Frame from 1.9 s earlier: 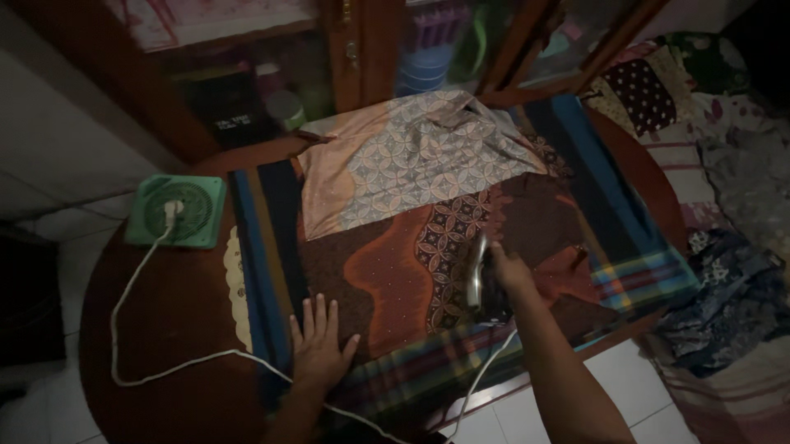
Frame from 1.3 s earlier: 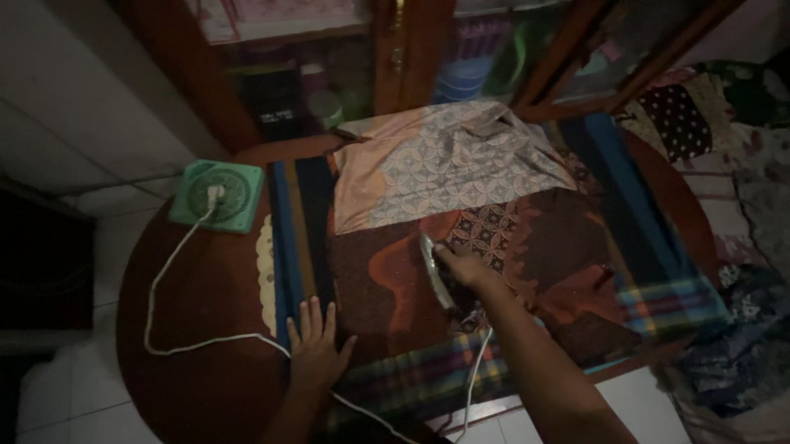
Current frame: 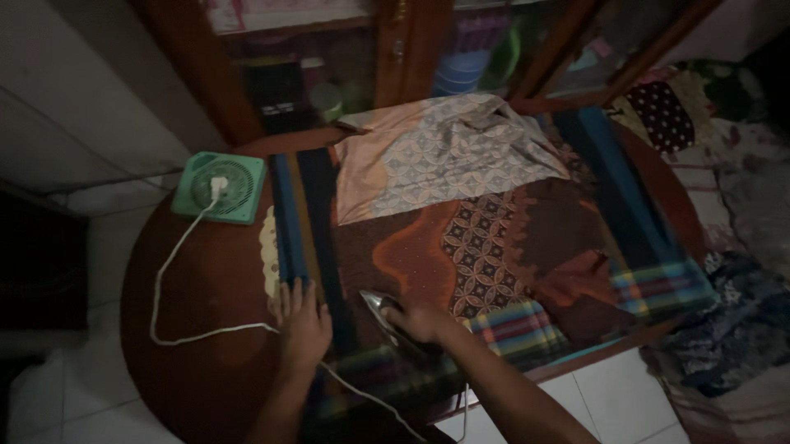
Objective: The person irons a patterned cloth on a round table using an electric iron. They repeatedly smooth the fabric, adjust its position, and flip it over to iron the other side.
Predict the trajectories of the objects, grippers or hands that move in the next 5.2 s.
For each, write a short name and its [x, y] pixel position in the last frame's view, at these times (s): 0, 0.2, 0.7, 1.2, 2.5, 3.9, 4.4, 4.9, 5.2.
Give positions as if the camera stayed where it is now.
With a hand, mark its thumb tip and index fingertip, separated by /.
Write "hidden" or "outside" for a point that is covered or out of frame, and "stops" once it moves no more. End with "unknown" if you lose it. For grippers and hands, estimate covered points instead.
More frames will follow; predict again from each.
electric iron with white cord: [394, 321] [419, 321] [479, 306] [509, 293] [555, 243] [561, 219] [573, 215] [574, 211] [590, 206]
brown batik patterned shirt: [463, 220] [463, 220] [463, 220] [463, 220] [463, 220] [463, 220] [463, 220] [454, 201] [450, 203]
left hand: [322, 306]/[309, 282] [360, 305]/[353, 276] [392, 320]/[375, 282] [392, 319]/[373, 282] [382, 322]/[366, 285] [403, 273]/[384, 245] [489, 221]/[482, 198] [555, 177]/[555, 166] [556, 166]/[557, 162]
right hand: [385, 311]/[390, 302] [414, 308]/[420, 297] [485, 281]/[491, 292] [530, 260]/[529, 285] [592, 223]/[577, 233] [593, 196]/[580, 207] [603, 191]/[590, 202] [602, 190]/[588, 204] [620, 185]/[608, 199]

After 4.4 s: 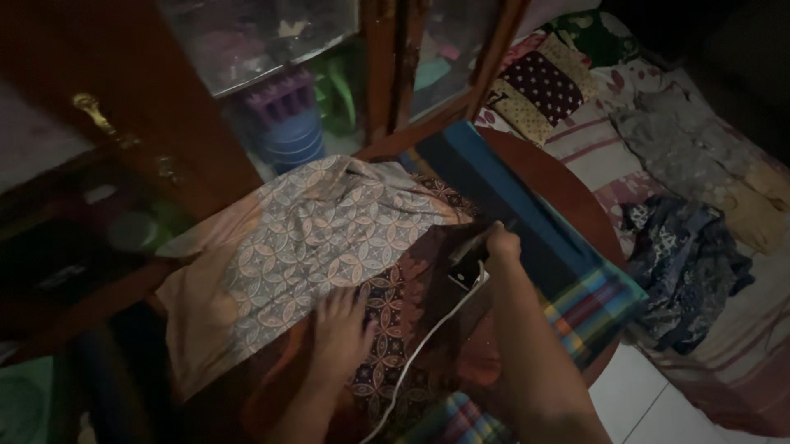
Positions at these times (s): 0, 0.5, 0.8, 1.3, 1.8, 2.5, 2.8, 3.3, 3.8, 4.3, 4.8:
electric iron with white cord: [478, 255] [475, 253] [487, 247] [496, 255] [467, 293] [496, 292] [501, 289] [441, 283] [392, 337] [415, 300] [414, 313]
left hand: [374, 322]/[360, 292] [436, 234]/[433, 220] [434, 218]/[436, 212] [436, 220]/[438, 210] [444, 224]/[438, 208] [477, 226]/[478, 215] [476, 227]/[470, 205] [372, 327]/[351, 295] [335, 351]/[307, 322] [325, 400]/[291, 367] [297, 408]/[258, 381]
right hand: [497, 222]/[490, 235] [495, 223]/[489, 239] [507, 217]/[503, 232] [512, 244]/[506, 251] [480, 273]/[476, 275] [512, 268]/[510, 274] [517, 265]/[513, 271] [434, 279]/[447, 281] [380, 323]/[392, 317] [405, 279]/[421, 274] [400, 293]/[409, 282]

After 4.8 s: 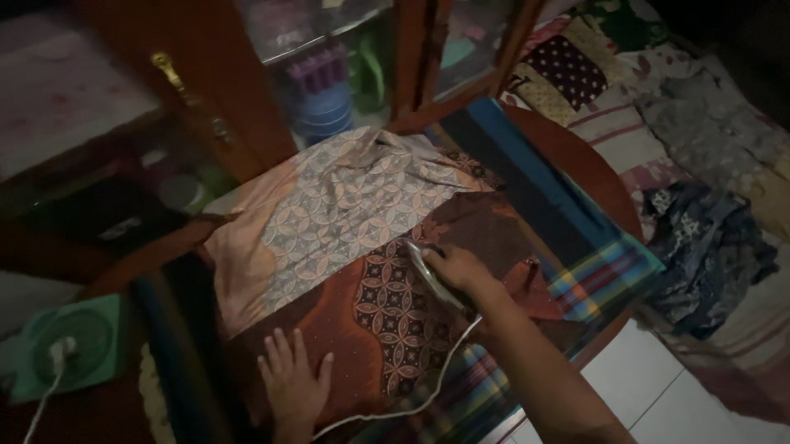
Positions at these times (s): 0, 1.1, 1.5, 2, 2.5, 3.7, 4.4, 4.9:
electric iron with white cord: [437, 275] [300, 361] [281, 365] [289, 363] [276, 370] [285, 394] [301, 432] [291, 419]
brown batik patterned shirt: [368, 255] [368, 255] [368, 255] [369, 272] [365, 277] [359, 290] stops
left hand: [328, 355]/[294, 329] [252, 412]/[215, 396] [251, 424]/[212, 405] [226, 360]/[217, 346] [222, 355]/[217, 353] outside outside outside
right hand: [425, 254]/[432, 248] [277, 364]/[296, 341] [255, 370]/[283, 334] [270, 362]/[292, 344] [262, 372]/[286, 351] [264, 398]/[275, 368] [281, 443]/[303, 405] [265, 408]/[294, 391]

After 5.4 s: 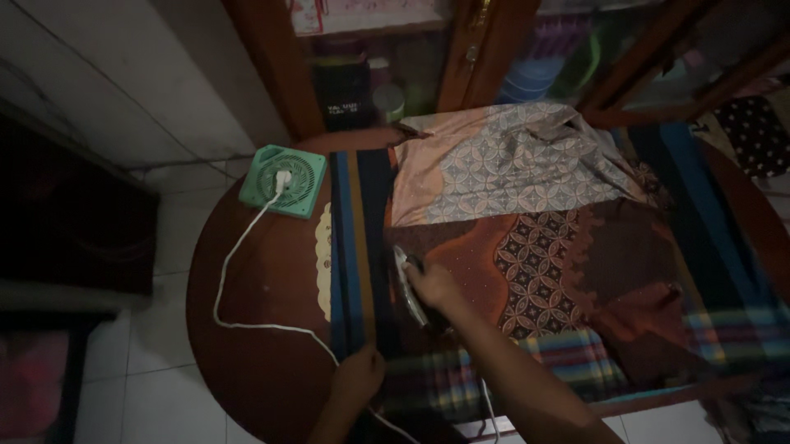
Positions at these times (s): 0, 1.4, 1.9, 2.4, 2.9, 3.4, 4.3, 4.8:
electric iron with white cord: [418, 289] [440, 268] [433, 267] [440, 264] [470, 264] [493, 256] [498, 276] [440, 285]
left hand: [380, 356]/[375, 357] [390, 215]/[377, 216] [387, 211]/[378, 199] [411, 260]/[409, 239] [433, 261]/[419, 229] [432, 253]/[400, 226] [424, 331]/[409, 292] [404, 357]/[381, 318]
right hand: [405, 264]/[424, 270] [433, 247]/[445, 250] [421, 249]/[437, 257] [429, 245]/[444, 247] [462, 244]/[472, 243] [490, 233]/[505, 243] [491, 264]/[495, 257] [426, 265]/[433, 256]

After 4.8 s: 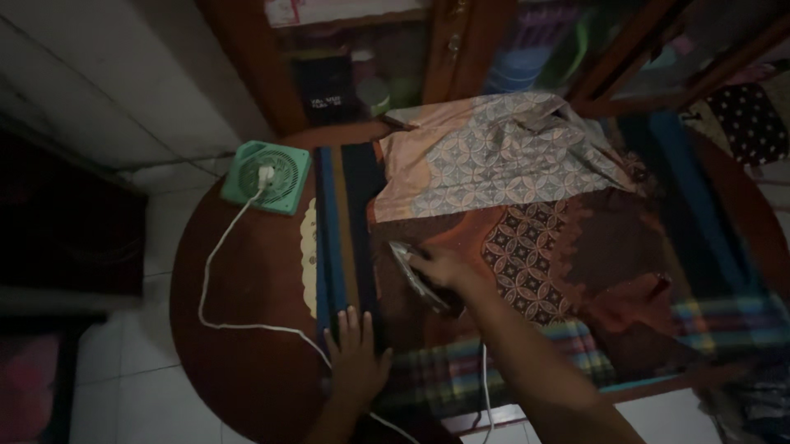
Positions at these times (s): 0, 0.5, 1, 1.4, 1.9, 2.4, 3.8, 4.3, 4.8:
electric iron with white cord: [425, 277] [422, 307] [486, 311] [522, 305] [561, 284] [548, 267] [567, 264] [580, 247] [540, 250]
left hand: [388, 350]/[364, 311] [368, 338]/[345, 305] [439, 321]/[429, 282] [473, 306]/[457, 266] [468, 302]/[454, 263] [450, 284]/[426, 249] [531, 259]/[512, 222] [518, 249]/[503, 211] [432, 268]/[405, 236]
right hand: [410, 258]/[418, 248] [408, 286]/[421, 282] [487, 287]/[500, 296] [533, 278]/[549, 290] [594, 249]/[589, 273] [553, 240]/[548, 250] [577, 232]/[577, 242] [597, 212]/[599, 233] [543, 227]/[546, 234]

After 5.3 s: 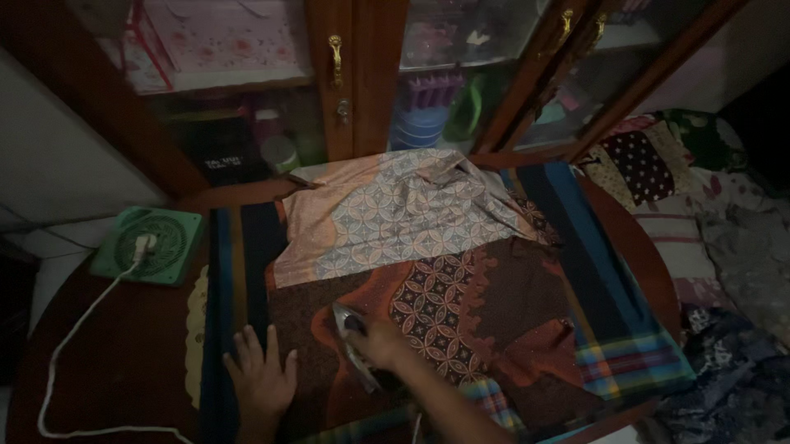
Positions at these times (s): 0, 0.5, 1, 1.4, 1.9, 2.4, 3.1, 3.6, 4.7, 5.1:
electric iron with white cord: [360, 348] [431, 321] [510, 310] [519, 296] [504, 279] [570, 273] [653, 332] [665, 341] [699, 374] [691, 363]
left hand: [292, 353]/[268, 328] [352, 346]/[325, 315] [351, 345]/[324, 317] [347, 347]/[317, 319] [331, 347]/[301, 321] [452, 288]/[443, 262] [526, 236]/[526, 229] [549, 241]/[547, 232] [536, 242]/[533, 218] [530, 230]/[531, 220]
right hand: [345, 334]/[356, 314] [436, 299]/[448, 319] [544, 284]/[532, 292] [546, 271]/[539, 269] [514, 255]/[513, 267] [589, 264]/[582, 265] [647, 342]/[651, 335] [655, 353]/[662, 346] [690, 384]/[692, 382] [678, 375]/[683, 372]

